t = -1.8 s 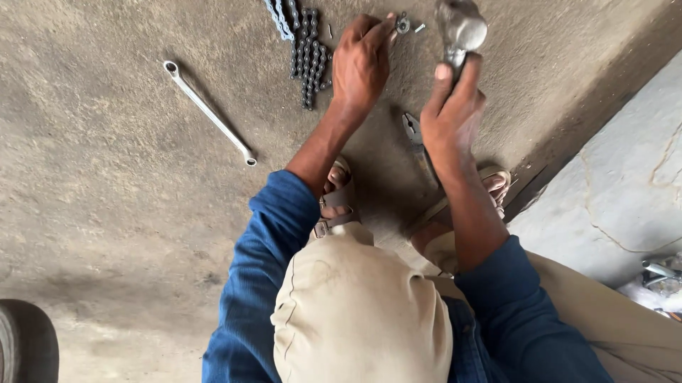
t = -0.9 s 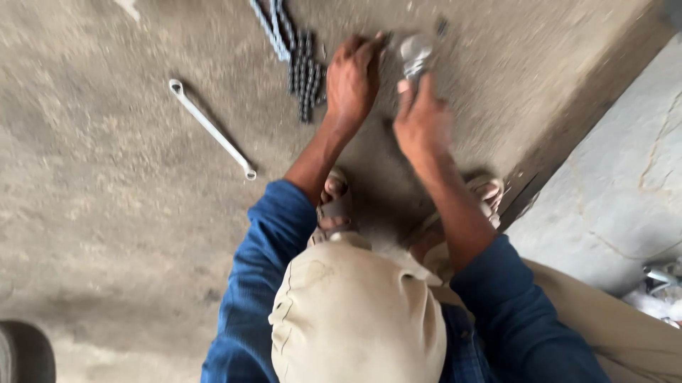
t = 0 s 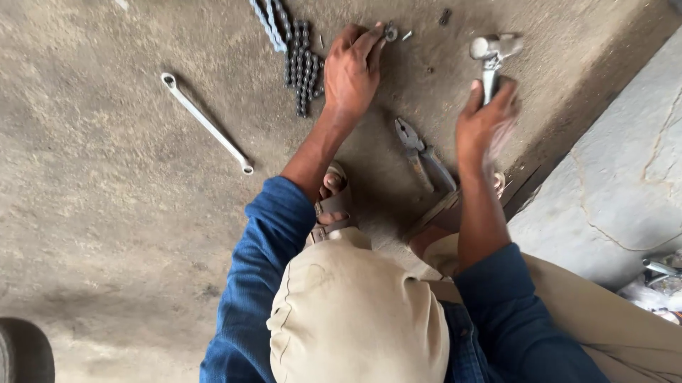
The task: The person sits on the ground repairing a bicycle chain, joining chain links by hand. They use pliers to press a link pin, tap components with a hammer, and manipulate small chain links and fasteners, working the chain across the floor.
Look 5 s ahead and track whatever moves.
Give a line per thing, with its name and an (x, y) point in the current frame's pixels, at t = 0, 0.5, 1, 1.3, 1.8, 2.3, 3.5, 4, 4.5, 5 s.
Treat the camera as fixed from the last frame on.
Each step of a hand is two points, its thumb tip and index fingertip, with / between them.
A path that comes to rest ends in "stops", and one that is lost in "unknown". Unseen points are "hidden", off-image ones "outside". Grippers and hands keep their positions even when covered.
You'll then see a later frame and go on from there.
dark roller chain: (303, 69) (301, 65) (299, 61) (315, 63) (304, 64) stops
short chain link piece: hidden hidden hidden (389, 79) (381, 106) (358, 94) (397, 30) (392, 28) stops
left hand: (381, 37)/(379, 24) (380, 38)/(378, 23) (373, 45)/(373, 32) (378, 81)/(386, 83) (372, 111)/(376, 111) (355, 104)/(358, 100) (391, 40)/(385, 27) (390, 41)/(383, 27) (384, 44)/(380, 27) (385, 44)/(381, 28)
right hand: (476, 86)/(495, 83) (428, 72)/(435, 64) (424, 80)/(433, 69) (398, 89)/(401, 76) (390, 109)/(393, 106) (372, 40)/(379, 37) (419, 37)/(423, 36) (409, 45)/(413, 42) (397, 40)/(407, 40) (393, 37)/(401, 35)

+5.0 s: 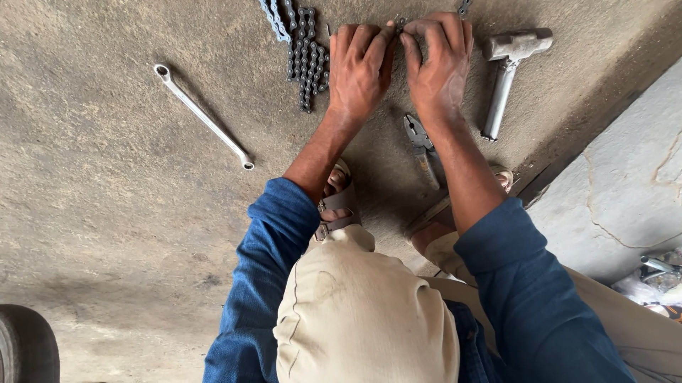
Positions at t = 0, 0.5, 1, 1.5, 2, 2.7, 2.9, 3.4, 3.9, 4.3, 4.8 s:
steel hammer: (510, 66) (510, 66) (510, 66) (510, 66) (510, 66) (510, 66) (510, 66) (510, 66) (511, 59) (459, 71) (437, 55)
right hand: (403, 33)/(411, 31) (443, 60)/(447, 55) (440, 36)/(447, 29) (430, 34)/(437, 34) (408, 34)/(414, 28) (409, 33)/(413, 30) (411, 33)/(414, 30) (404, 117)/(429, 102) (504, 64)/(547, 48) (454, 70)/(489, 48) (427, 53)/(462, 29)

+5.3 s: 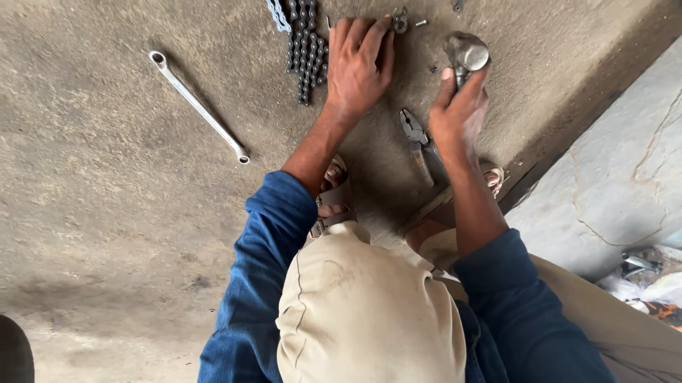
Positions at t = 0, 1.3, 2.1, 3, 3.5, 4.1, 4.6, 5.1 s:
steel hammer: (465, 66) (504, 50) stops
short chain link piece: (399, 16) (348, 61) (396, 98) (394, 119) (390, 154) (388, 158) (386, 89) (385, 92)
left hand: (388, 35)/(384, 16) (342, 69)/(345, 64) (386, 103)/(390, 104) (389, 127)/(387, 118) (386, 163)/(385, 154) (382, 165)/(380, 154) (377, 102)/(375, 101) (377, 104)/(377, 101)
right hand: (449, 70)/(482, 51) (461, 34)/(477, 27) (415, 101)/(416, 81) (399, 132)/(402, 112) (391, 170)/(396, 162) (389, 166)/(398, 166) (389, 99)/(388, 88) (391, 92)/(386, 82)

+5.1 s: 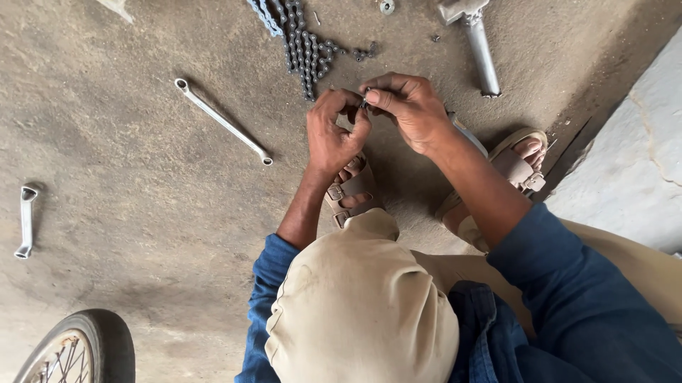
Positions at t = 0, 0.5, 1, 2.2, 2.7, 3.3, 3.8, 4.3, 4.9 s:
dark roller chain: (305, 53) (305, 53) (306, 43) (298, 58) (300, 56) (301, 52) (293, 54) (291, 57) (283, 56)
light blue roller chain: (267, 17) (267, 17) (267, 17) (281, 31) (280, 30) (278, 30) (271, 33) (266, 37) (260, 45)
short chain link piece: (365, 99) (365, 97) (382, 74) (370, 73) (369, 72) (371, 74) (369, 83) hidden hidden
left hand: (360, 113)/(359, 110) (355, 108)/(358, 103) (330, 63)/(326, 37) (361, 81)/(360, 72) (358, 79)/(360, 69) (363, 81)/(368, 71) (363, 90)/(367, 82) (363, 84)/(364, 81) (370, 80)/(368, 69)
right hand: (371, 98)/(366, 89) (371, 91)/(369, 88) (379, 83)/(380, 63) (376, 77)/(379, 68) (375, 76)/(373, 65) (377, 75)/(378, 67) (377, 80)/(378, 72) (371, 83)/(371, 74) (381, 76)/(381, 64)

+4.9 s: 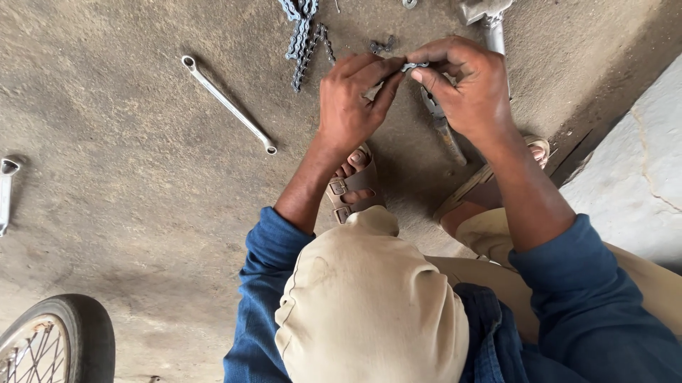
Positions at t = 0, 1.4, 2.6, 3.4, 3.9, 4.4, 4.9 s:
dark roller chain: (319, 38) (289, 57) (297, 63) stops
light blue roller chain: (299, 23) (286, 35) stops
steel nut: (409, 3) (408, 71) (417, 73) stops
left hand: (399, 75)/(399, 63) (367, 52)/(363, 41) (374, 42)/(369, 27) (374, 45)/(371, 28) (375, 48)/(368, 34) (374, 49)/(362, 24) (369, 46)/(358, 26)
right hand: (412, 72)/(415, 59) (401, 72)/(410, 49) (404, 36)/(415, 3) (390, 37)/(387, 25) (389, 30)/outside (384, 36)/(379, 12) (371, 26)/(364, 7)

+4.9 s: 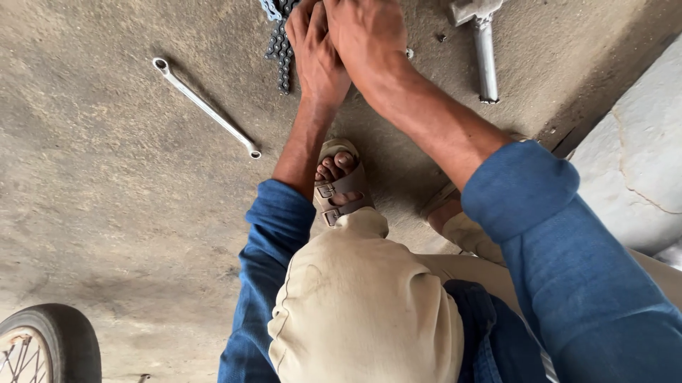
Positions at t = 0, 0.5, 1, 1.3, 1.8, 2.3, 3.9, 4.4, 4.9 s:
dark roller chain: (281, 47) (279, 49) (278, 49) (279, 46) (275, 49) (278, 48) hidden hidden outside
light blue roller chain: (271, 9) (267, 9) (269, 12) (271, 11) (270, 16) (274, 15) hidden outside outside
left hand: (359, 30)/(348, 7) (356, 31)/(353, 21) (356, 26)/(355, 18) (353, 27)/(354, 18) (355, 26)/(350, 22) (360, 30)/(354, 25) unknown
right hand: (361, 8)/outside (372, 20)/outside (379, 20)/(379, 26) (378, 19)/(383, 27) (372, 28)/(377, 26) (379, 29)/(387, 22) (392, 85)/(400, 77) (533, 101)/(525, 74) (501, 5)/outside

